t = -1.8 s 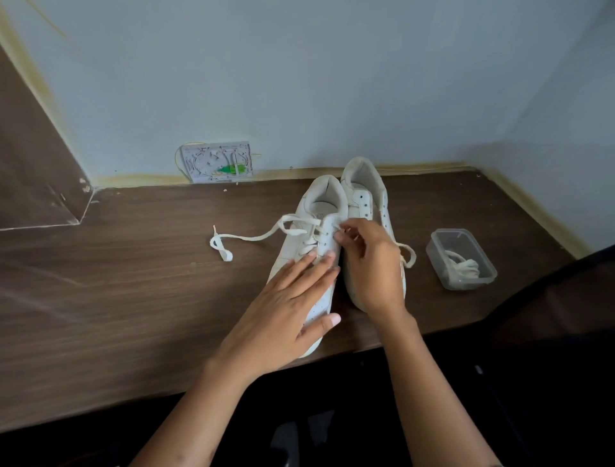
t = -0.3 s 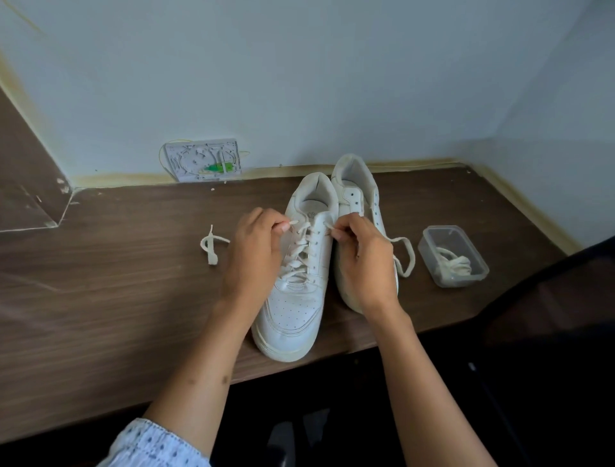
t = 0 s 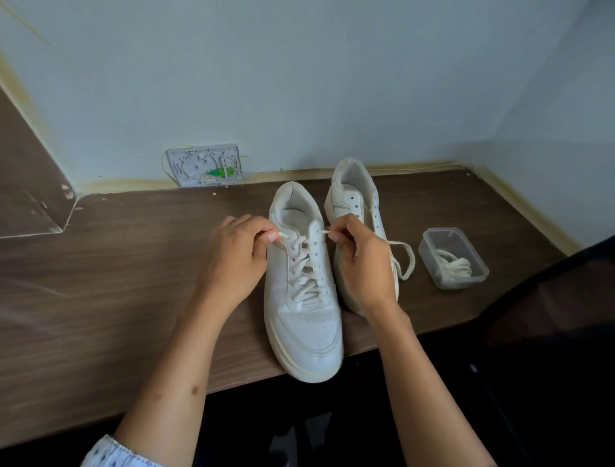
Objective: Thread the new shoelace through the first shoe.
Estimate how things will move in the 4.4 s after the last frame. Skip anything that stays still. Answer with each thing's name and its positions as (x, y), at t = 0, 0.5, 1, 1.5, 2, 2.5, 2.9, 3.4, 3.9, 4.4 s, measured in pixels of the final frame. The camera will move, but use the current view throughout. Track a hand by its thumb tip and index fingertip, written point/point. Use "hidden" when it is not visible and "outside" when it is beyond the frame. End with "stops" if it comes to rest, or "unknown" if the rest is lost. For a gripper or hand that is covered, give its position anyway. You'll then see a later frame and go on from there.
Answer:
white shoelace: (304, 258) (301, 277) (306, 276) (297, 272) (300, 277) (301, 280) (302, 279) (297, 280) stops
left hand: (267, 230)/(274, 242) (292, 266)/(306, 272) (316, 273)/(321, 278) (298, 261)/(301, 249) (286, 252)/(289, 270) (307, 266)/(308, 258) (318, 273)/(293, 270) (320, 276)/(296, 264) (304, 258)/(297, 241) (306, 253)/(297, 243)
right hand: (339, 231)/(334, 237) (334, 287)/(327, 291) (337, 249)/(326, 243) (307, 252)/(293, 251) (308, 264)/(295, 259) (313, 255)/(303, 263) (314, 254)/(302, 260) (306, 256)/(299, 256) (311, 253)/(294, 253) (306, 259)/(299, 257)

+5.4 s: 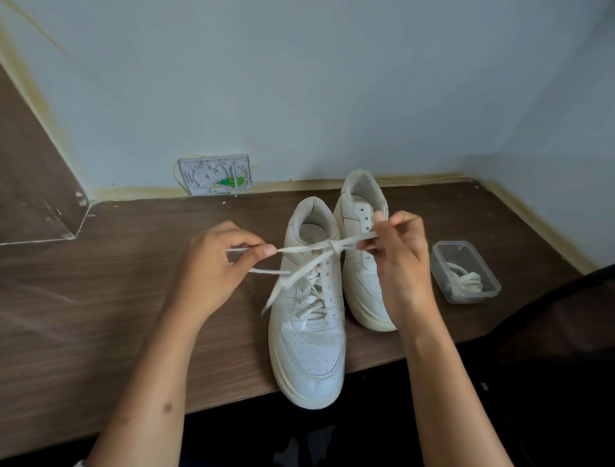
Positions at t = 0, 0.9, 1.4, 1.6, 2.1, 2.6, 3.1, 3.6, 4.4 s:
white shoelace: (309, 264) (311, 270) (312, 266) (312, 267) (322, 278) hidden hidden (328, 287) (314, 265)
left hand: (273, 244)/(270, 246) (285, 247)/(281, 240) (276, 247)/(278, 251) (285, 252)/(280, 259) (338, 178)/(328, 216) outside/(355, 111) unknown
right hand: (376, 216)/(387, 221) (368, 242)/(371, 247) (353, 254)/(353, 264) (347, 247)/(350, 256) (343, 194)/(322, 214) (411, 31)/(361, 100) (420, 58)/(470, 74) (420, 98)/(413, 76) (319, 217)/(314, 230)

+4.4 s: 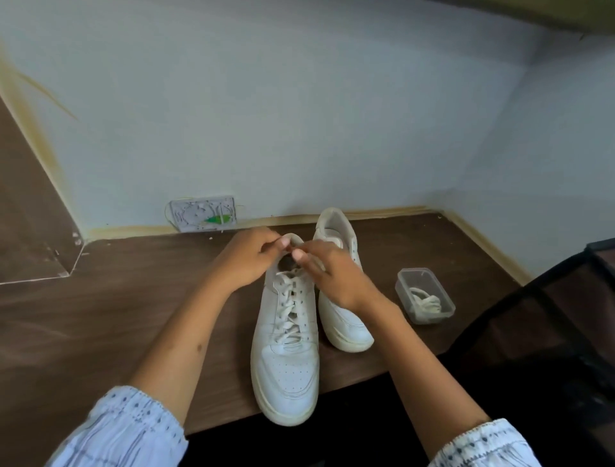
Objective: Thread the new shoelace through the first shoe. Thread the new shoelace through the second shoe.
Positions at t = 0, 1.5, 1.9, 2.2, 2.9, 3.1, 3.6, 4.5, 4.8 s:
white sneaker: (285, 329) (259, 293) stops
white sneaker: (341, 279) (327, 294) stops
white shoelace: (289, 294) (265, 275) stops
white shoelace: (425, 302) (425, 302) (419, 300) (419, 298) (392, 285) (398, 281) (381, 298) (365, 293) (365, 284)
left hand: (288, 239)/(287, 256) (283, 307)/(242, 253) (286, 308)/(242, 256) (288, 305)/(240, 257) (382, 316)/(375, 283) (380, 321)/(384, 291) (298, 282)/(316, 273) (332, 303)/(338, 301) (333, 302)/(339, 302)
right hand: (293, 252)/(290, 262) (311, 318)/(343, 295) (426, 293)/(418, 289) (427, 294)/(423, 286) (390, 292)/(394, 276) (393, 289)/(403, 270) (406, 299)/(410, 273) (363, 303)/(356, 303) (358, 301)/(352, 300)

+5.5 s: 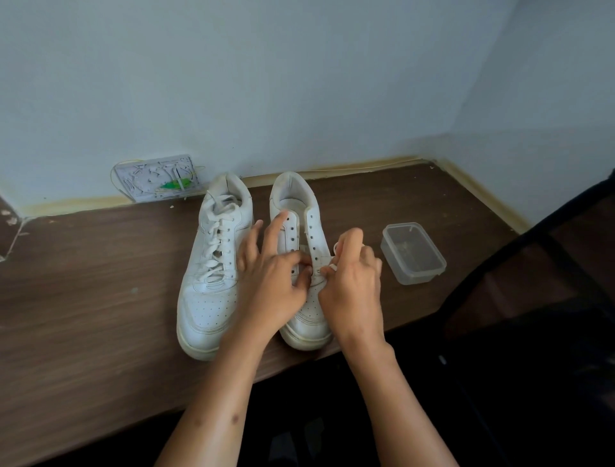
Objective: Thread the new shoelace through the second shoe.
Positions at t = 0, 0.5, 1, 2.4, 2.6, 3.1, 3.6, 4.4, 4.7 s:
white shoelace: (335, 256) (345, 265) (344, 256) (348, 248) (344, 248) (350, 248) (351, 247) (346, 251) (345, 251)
left hand: (310, 268)/(311, 266) (310, 268)/(312, 269) (313, 269)/(306, 265) (308, 271)/(307, 269) (304, 268)/(304, 263) (311, 271)/(310, 240) (282, 270)/(307, 255) (288, 277)/(297, 259) (289, 276)/(296, 260)
right hand: (339, 278)/(338, 255) (321, 262)/(324, 260) (319, 264)/(321, 257) (322, 266)/(325, 259) (323, 264)/(320, 250) (321, 251)/(315, 244) (322, 254)/(309, 245) (305, 260)/(301, 259) (301, 262)/(298, 258)

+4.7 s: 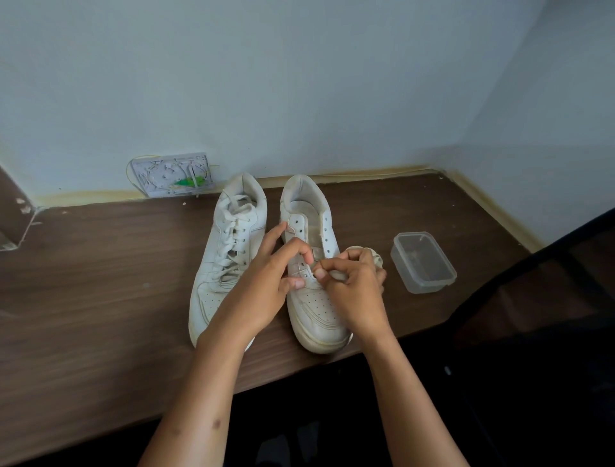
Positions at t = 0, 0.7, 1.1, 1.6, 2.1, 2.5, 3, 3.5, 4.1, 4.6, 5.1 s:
white shoelace: (360, 257) (353, 261) (364, 264) (362, 270) (359, 281) (362, 285) (351, 276) (340, 274) (332, 271) (328, 270) (323, 273)
left hand: (301, 279)/(311, 263) (309, 277)/(322, 252) (292, 259)/(297, 261) (308, 278)/(305, 272) (233, 236)/(232, 230) (289, 256)/(296, 263) (303, 278)/(300, 275) (257, 238)/(248, 218) (251, 233)/(248, 219) (250, 230)/(253, 234) (298, 263)/(295, 267)
right hand: (314, 265)/(311, 262) (328, 278)/(351, 249) (304, 300)/(360, 277) (300, 302)/(355, 278) (300, 304)/(354, 278) (301, 304)/(352, 277) (300, 305)/(352, 276) (299, 303)/(345, 274) (298, 302)/(348, 274) (297, 302)/(348, 274) (344, 270)/(343, 264)

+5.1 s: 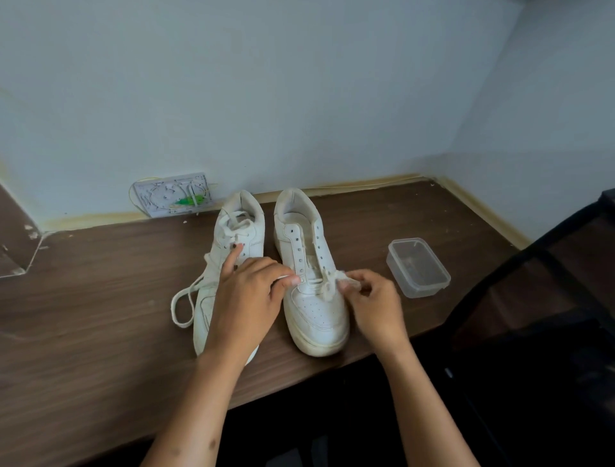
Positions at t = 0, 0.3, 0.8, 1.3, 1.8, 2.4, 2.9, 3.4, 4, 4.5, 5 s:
white shoelace: (321, 282) (325, 280) (313, 280) (319, 280) (402, 248) hidden hidden hidden hidden hidden outside
left hand: (296, 274)/(293, 278) (294, 273)/(293, 276) (281, 279)/(285, 275) (283, 259)/(277, 288) (281, 49)/(311, 138) unknown
right hand: (341, 278)/(340, 273) (412, 278)/(414, 240) (332, 276)/(335, 281) (350, 263)/(354, 290) (447, 102)/(423, 175) unknown

